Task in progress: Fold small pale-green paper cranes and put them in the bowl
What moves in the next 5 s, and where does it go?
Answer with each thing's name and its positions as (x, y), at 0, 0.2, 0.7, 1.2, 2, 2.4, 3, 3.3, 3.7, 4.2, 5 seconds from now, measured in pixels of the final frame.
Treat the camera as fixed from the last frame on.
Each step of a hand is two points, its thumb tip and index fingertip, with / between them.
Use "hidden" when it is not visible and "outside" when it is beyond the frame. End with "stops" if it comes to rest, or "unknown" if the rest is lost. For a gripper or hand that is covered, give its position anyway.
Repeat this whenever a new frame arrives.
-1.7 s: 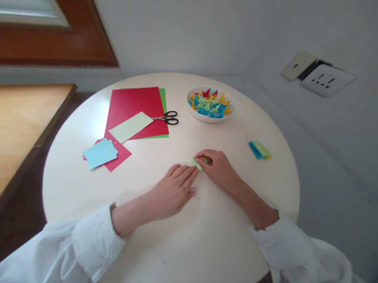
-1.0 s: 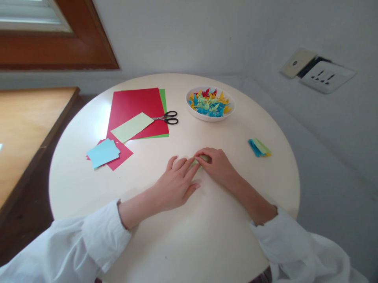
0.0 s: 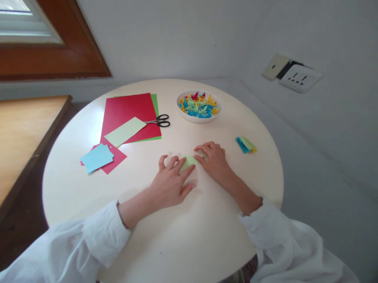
small pale-green origami paper: (189, 162) (191, 162) (191, 162) (192, 161) (192, 163) (193, 163) (192, 161) (191, 160) (192, 161) (186, 166) (174, 152)
left hand: (194, 183)/(194, 167) (194, 183)/(194, 167) (195, 183)/(195, 166) (191, 180)/(194, 173) (180, 184)/(187, 184) (182, 186)/(192, 173) (179, 187)/(191, 177) (178, 186)/(190, 176) (179, 185)/(190, 178) (181, 164)/(185, 156) (167, 146)/(166, 145)
right hand: (197, 155)/(195, 151) (203, 152)/(198, 150) (206, 168)/(193, 164) (206, 168)/(194, 165) (204, 176)/(191, 171) (204, 176)/(191, 171) (207, 168)/(198, 162) (201, 160)/(200, 151) (197, 163)/(200, 158) (194, 164)/(193, 168) (185, 157)/(180, 155)

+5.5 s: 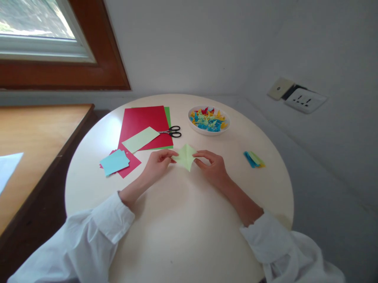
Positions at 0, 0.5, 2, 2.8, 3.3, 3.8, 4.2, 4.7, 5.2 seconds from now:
left hand: (171, 159)/(177, 156) (180, 163)/(179, 161) (182, 162)/(178, 166) (182, 165)/(177, 166) (183, 164)/(177, 166) (183, 163)/(176, 158) (185, 166)/(177, 160) (185, 166)/(182, 168) (185, 166)/(181, 170)
right hand: (195, 159)/(192, 157) (189, 164)/(189, 165) (185, 165)/(188, 155) (186, 162)/(185, 162) (187, 161)/(189, 162) (186, 161)/(193, 159) (185, 162)/(189, 152) (184, 163)/(187, 155) (184, 163)/(185, 165)

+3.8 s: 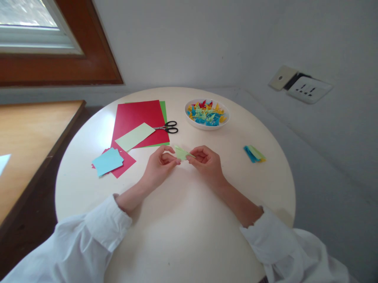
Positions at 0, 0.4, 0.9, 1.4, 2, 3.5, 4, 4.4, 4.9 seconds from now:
small pale-green origami paper: (181, 153) (182, 154) (182, 155) (182, 155) (181, 156) (184, 156) (185, 157) (185, 160) (184, 162)
left hand: (182, 160)/(174, 154) (184, 163)/(176, 156) (184, 162)/(182, 165) stops
right hand: (185, 157)/(192, 154) (184, 158)/(187, 147) (183, 159)/(186, 151) (183, 159)/(184, 161) (183, 160)/(184, 162) (184, 158)/(186, 160) (185, 156)/(188, 161) (184, 158)/(185, 158) (186, 156)/(188, 158)

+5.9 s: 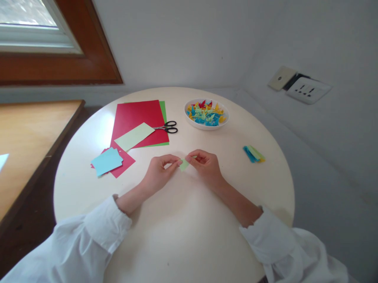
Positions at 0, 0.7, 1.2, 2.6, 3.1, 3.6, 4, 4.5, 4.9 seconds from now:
small pale-green origami paper: (184, 164) (182, 160) (182, 161) (183, 164) (183, 159) (182, 158) stops
left hand: (181, 162)/(182, 165) (181, 162)/(182, 169) (179, 163)/(182, 169) (181, 160)/(182, 173) (178, 156)/(181, 155) (177, 155)/(179, 154) (181, 160)/(181, 156) (180, 156)/(179, 157) (181, 156)/(179, 158)

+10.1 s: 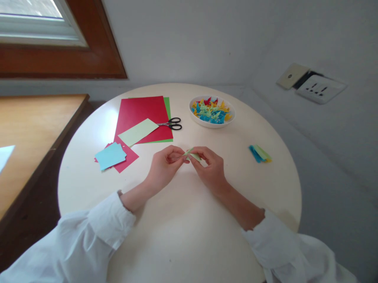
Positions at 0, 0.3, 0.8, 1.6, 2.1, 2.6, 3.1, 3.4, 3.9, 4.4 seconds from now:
small pale-green origami paper: (189, 153) (187, 153) (186, 151) (182, 155) (182, 155) (180, 156) (180, 158) stops
left hand: (189, 157)/(183, 156) (189, 157)/(183, 154) (188, 154)/(179, 151) (182, 156)/(184, 154) (180, 158)/(182, 157) (184, 156)/(183, 156) (183, 156)/(182, 158) (183, 156)/(180, 159) (182, 158)/(179, 160) (180, 159)/(179, 160)
right hand: (189, 156)/(189, 155) (189, 156)/(188, 155) (191, 154)/(189, 149) (189, 156)/(185, 153) (191, 158)/(185, 154) (187, 159)/(188, 157) (188, 159)/(188, 160) (188, 159)/(189, 159) (187, 161)/(189, 162) (187, 163)/(189, 166)

